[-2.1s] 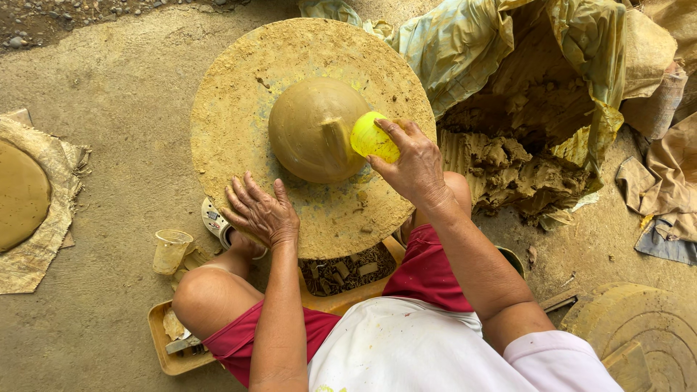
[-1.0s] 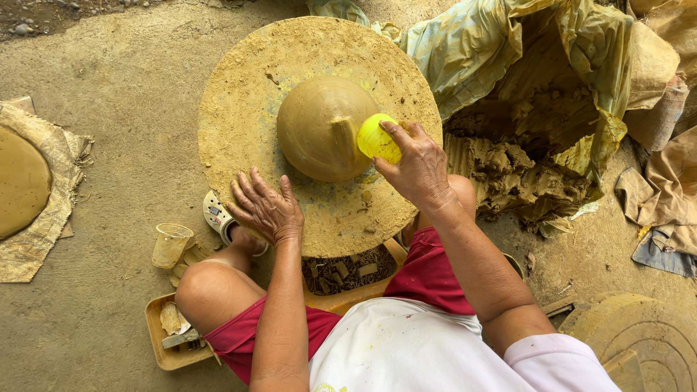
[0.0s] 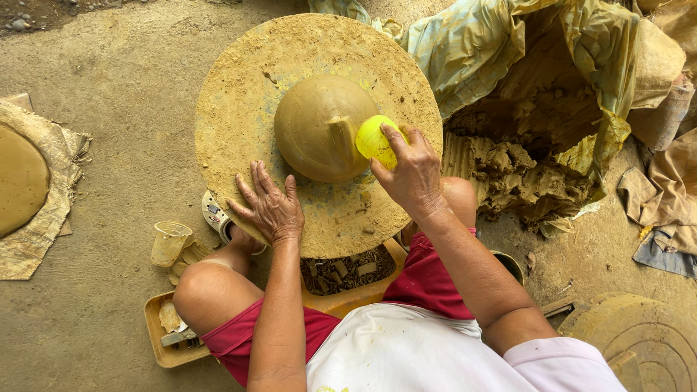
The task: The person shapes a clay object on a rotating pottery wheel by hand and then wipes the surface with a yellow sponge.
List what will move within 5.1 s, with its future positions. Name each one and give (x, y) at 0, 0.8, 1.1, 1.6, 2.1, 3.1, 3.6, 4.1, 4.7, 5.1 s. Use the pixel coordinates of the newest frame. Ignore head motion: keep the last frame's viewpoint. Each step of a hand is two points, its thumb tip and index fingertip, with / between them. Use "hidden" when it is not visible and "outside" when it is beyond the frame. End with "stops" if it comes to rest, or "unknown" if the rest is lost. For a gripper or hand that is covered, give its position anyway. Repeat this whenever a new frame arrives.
yellow plastic cup: (378, 139) (379, 139) (438, 126) (451, 146) (425, 181) (336, 230) (301, 221) (358, 226) (443, 168) (450, 164)
round pottery wheel: (318, 136) (318, 136) (318, 136) (318, 136) (318, 136) (318, 136) (333, 144) (328, 140) stops
clay dome with spout: (326, 127) (326, 127) (326, 127) (326, 127) (326, 127) (341, 138) (339, 136) (335, 131) (337, 122) (332, 126)
left hand: (290, 175)/(257, 161) (290, 174)/(256, 160) (287, 175)/(253, 160) (289, 174)/(253, 158) (280, 169)/(247, 153) (345, 242)/(305, 223) (311, 232)/(265, 221) (375, 238)/(333, 217) (321, 212)/(309, 203) (290, 202)/(288, 201)
right hand: (374, 159)/(386, 125) (375, 161)/(388, 127) (430, 146)/(453, 114) (442, 164)/(467, 132) (427, 205)/(436, 169) (359, 157)/(380, 118) (364, 156)/(380, 121) (367, 242)/(358, 190) (476, 157)/(465, 144) (464, 172)/(476, 153)

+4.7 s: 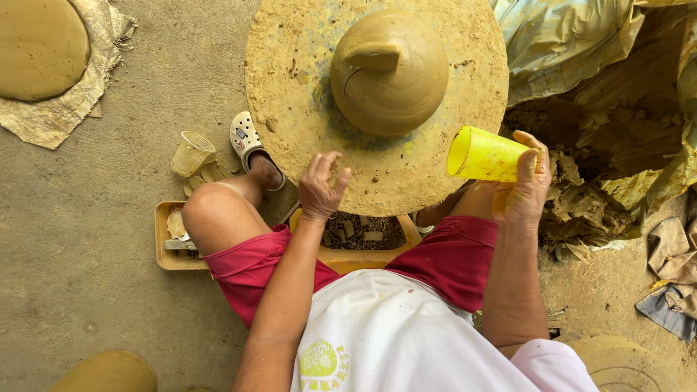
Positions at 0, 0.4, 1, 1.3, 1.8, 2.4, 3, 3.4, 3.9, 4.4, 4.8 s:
yellow plastic cup: (489, 156) (499, 153) (503, 152) (453, 176) (400, 198) (406, 174) (414, 153) (414, 148) stops
round pottery wheel: (376, 87) (373, 89) (369, 91) (378, 97) (369, 98) (367, 104) (371, 89) stops
clay dome with spout: (389, 73) (383, 76) (377, 81) (384, 86) (375, 88) (374, 97) (375, 87) stops
left hand: (345, 167)/(335, 154) (317, 148)/(315, 146) (383, 200)/(381, 197) (322, 155)/(320, 148) (289, 115)/(279, 103) (341, 165)/(315, 148) (359, 178)/(332, 158) stops
right hand: (532, 153)/(522, 136) (513, 165)/(532, 149) (503, 168)/(545, 134) (439, 198)/(480, 166) (391, 223)/(419, 186) (394, 198)/(430, 165) (395, 176)/(446, 147) (396, 172)/(446, 140) (394, 168)/(443, 140) stops

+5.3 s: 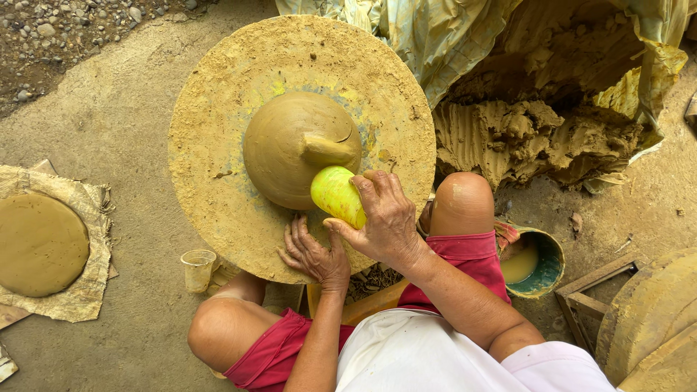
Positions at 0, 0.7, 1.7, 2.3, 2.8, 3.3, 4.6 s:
yellow plastic cup: (339, 195) (338, 193) (338, 191) (335, 193) (339, 200) (447, 170) (503, 166)
round pottery wheel: (302, 149) (302, 149) (302, 149) (302, 149) (302, 149) (305, 154) (306, 165)
left hand: (333, 222)/(303, 216) (335, 224)/(303, 217) (335, 226)/(303, 217) (335, 227)/(303, 218) (332, 227)/(300, 217) (317, 221)/(276, 212) (308, 207)/(262, 177)
right hand: (331, 222)/(353, 179) (335, 212)/(352, 178) (337, 209)/(355, 177) (333, 210)/(350, 177) (337, 219)/(359, 189) (457, 176)/(472, 154) (521, 177)/(542, 154)

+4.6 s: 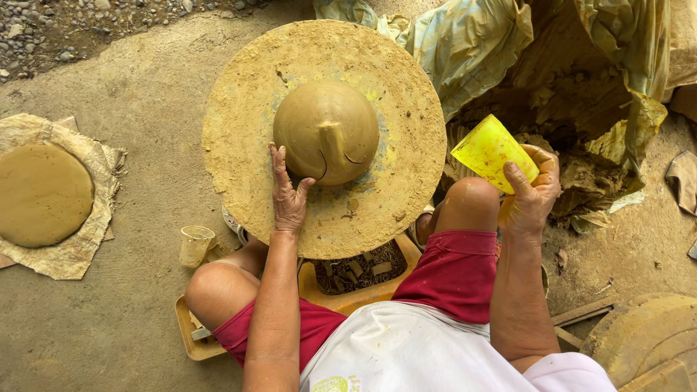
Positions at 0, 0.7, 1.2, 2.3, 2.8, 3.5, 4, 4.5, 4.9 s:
yellow plastic cup: (494, 156) (498, 156) (496, 155) (495, 156) (496, 157) (496, 157) (511, 160) (517, 162) (512, 158)
left hand: (317, 179)/(280, 144) (319, 141)/(262, 119) (320, 144)/(262, 118) (286, 130)/(246, 124) (318, 179)/(260, 145) (290, 191)/(257, 185) (263, 182)/(233, 168) (213, 191)/(189, 191) (220, 194)/(222, 196)
right hand: (509, 164)/(527, 149) (511, 165)/(531, 151) (508, 164)/(528, 150) (507, 165)/(527, 152) (506, 163)/(526, 150) (508, 161)/(527, 150) (524, 166)/(542, 156) (530, 166)/(548, 159) (523, 164)/(540, 154)

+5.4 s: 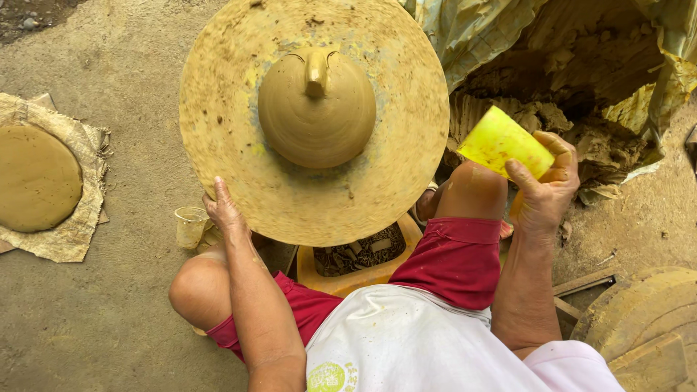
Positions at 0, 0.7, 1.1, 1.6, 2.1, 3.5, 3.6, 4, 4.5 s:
yellow plastic cup: (504, 146) (361, 196) (370, 200) stops
left hand: (216, 179)/(205, 185) (211, 175)/(204, 186) (224, 168)/(191, 175) (239, 166)/(203, 163) (240, 168)/(205, 164) (240, 172)/(205, 164) stops
right hand: (509, 161)/(541, 137) (349, 221)/(353, 167) (389, 149)/(380, 128) (359, 104)/(370, 78) (361, 107)/(364, 78) (362, 98)/(357, 82) (361, 100)/(356, 84) (352, 89)/(362, 65) (365, 86)/(365, 74)

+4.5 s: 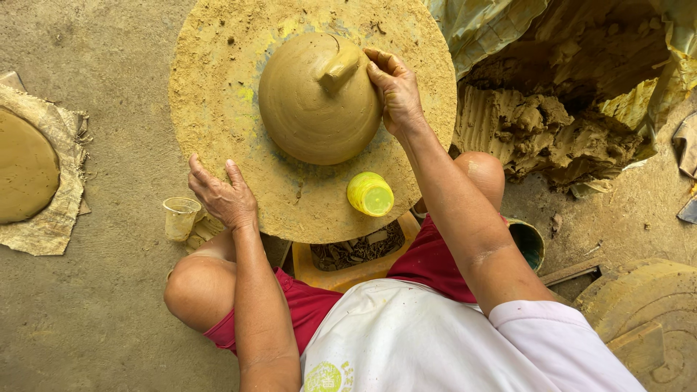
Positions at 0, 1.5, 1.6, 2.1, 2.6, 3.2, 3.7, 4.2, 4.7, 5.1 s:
yellow plastic cup: (370, 194) (402, 64) (401, 62) (399, 62) (396, 61) (395, 60) (393, 61) (389, 65) (504, 37) (488, 85)
right hand: (368, 67)/(367, 52) (391, 19)/(394, 3) (392, 19)/(395, 2) (386, 20)/outside (387, 15)/outside (388, 9)/(391, 0) (388, 13)/(387, 3) (385, 20)/(382, 9) outside (520, 74)/(523, 69)

